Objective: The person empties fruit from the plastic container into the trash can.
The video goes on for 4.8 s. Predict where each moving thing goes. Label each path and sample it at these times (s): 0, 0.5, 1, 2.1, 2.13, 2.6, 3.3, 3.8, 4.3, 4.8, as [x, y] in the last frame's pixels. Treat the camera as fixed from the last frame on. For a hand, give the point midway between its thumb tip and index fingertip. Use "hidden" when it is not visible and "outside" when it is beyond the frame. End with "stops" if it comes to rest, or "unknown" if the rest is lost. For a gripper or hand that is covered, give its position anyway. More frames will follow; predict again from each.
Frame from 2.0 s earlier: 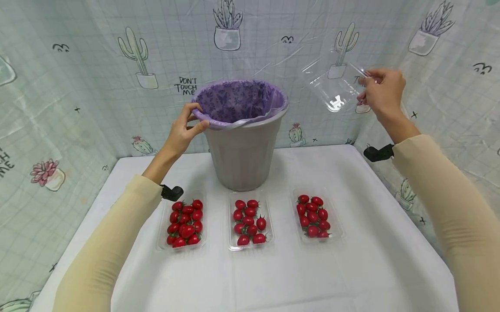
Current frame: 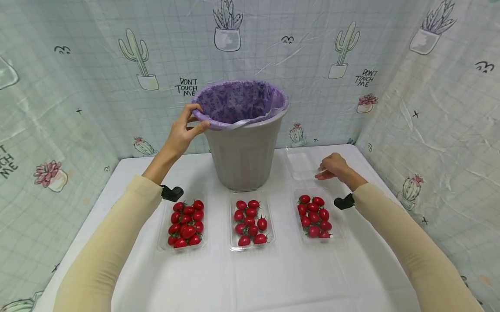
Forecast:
clear plastic container: [317, 216] [317, 216] [317, 216] [317, 216] [317, 216] [316, 214] [317, 202] [318, 183] [319, 161] [320, 136]
bunch of red cherry tomatoes: [314, 217] [314, 217] [314, 217] [314, 217] [314, 217] [313, 215] [314, 204] [315, 185] [318, 161] [319, 137]
right hand: [320, 163] [320, 164] [327, 164] [321, 190] [321, 190] [319, 191] [322, 180] [325, 161] [329, 136] [331, 112]

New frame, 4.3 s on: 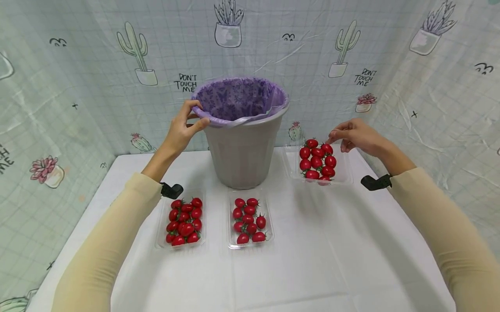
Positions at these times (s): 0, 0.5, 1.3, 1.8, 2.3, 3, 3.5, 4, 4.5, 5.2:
clear plastic container: [319, 159] [321, 135] [312, 96] [290, 77] [275, 72] [269, 71] [266, 72] [266, 71] [264, 71] [262, 70]
bunch of red cherry tomatoes: [317, 160] [319, 136] [310, 98] [290, 82] [275, 77] [269, 76] [266, 77] [265, 77] stops
right hand: [329, 135] [332, 110] [329, 74] [319, 64] [306, 59] [301, 61] [297, 62] [296, 62] [294, 59] [292, 56]

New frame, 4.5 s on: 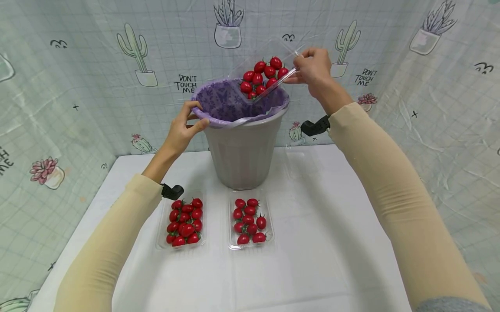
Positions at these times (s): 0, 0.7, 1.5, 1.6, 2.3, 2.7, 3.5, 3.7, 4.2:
bunch of red cherry tomatoes: [263, 77] [262, 76] [260, 76] [260, 76] [259, 75] [258, 75] [250, 85] stops
right hand: [294, 60] [292, 57] [287, 56] [286, 56] stops

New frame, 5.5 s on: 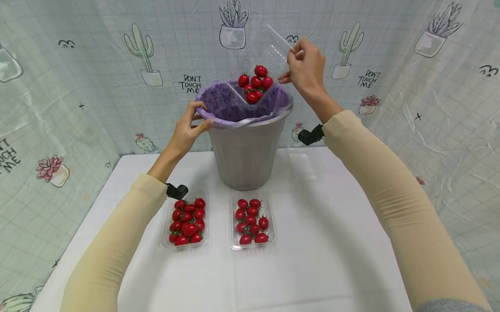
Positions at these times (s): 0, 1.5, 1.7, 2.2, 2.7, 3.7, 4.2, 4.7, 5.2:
bunch of red cherry tomatoes: [255, 84] [255, 86] [255, 87] [255, 85] [251, 89] [253, 88] [253, 89] [257, 95] [258, 94]

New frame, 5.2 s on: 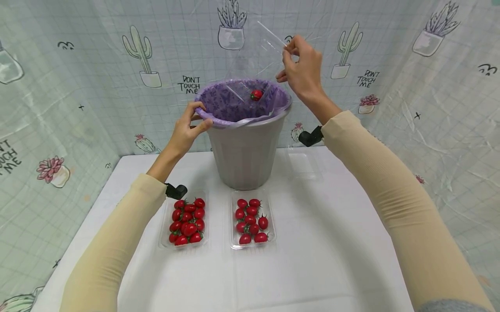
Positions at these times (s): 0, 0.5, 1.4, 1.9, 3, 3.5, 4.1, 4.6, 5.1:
clear plastic container: [258, 66] [257, 66] [259, 63] [259, 65] [274, 58] [300, 57] [333, 99] [337, 158] [334, 196]
right hand: [282, 51] [280, 52] [278, 50] [278, 49] [298, 44] [330, 42] [355, 79] [344, 129] [331, 166]

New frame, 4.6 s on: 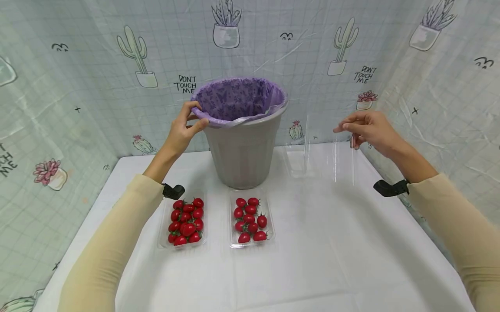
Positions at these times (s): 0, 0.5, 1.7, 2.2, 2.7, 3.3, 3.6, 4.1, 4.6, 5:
clear plastic container: [328, 156] [328, 193] [317, 220] stops
right hand: [339, 127] [328, 163] [318, 183] [326, 167] [293, 164] [261, 182] [257, 189] [256, 193] stops

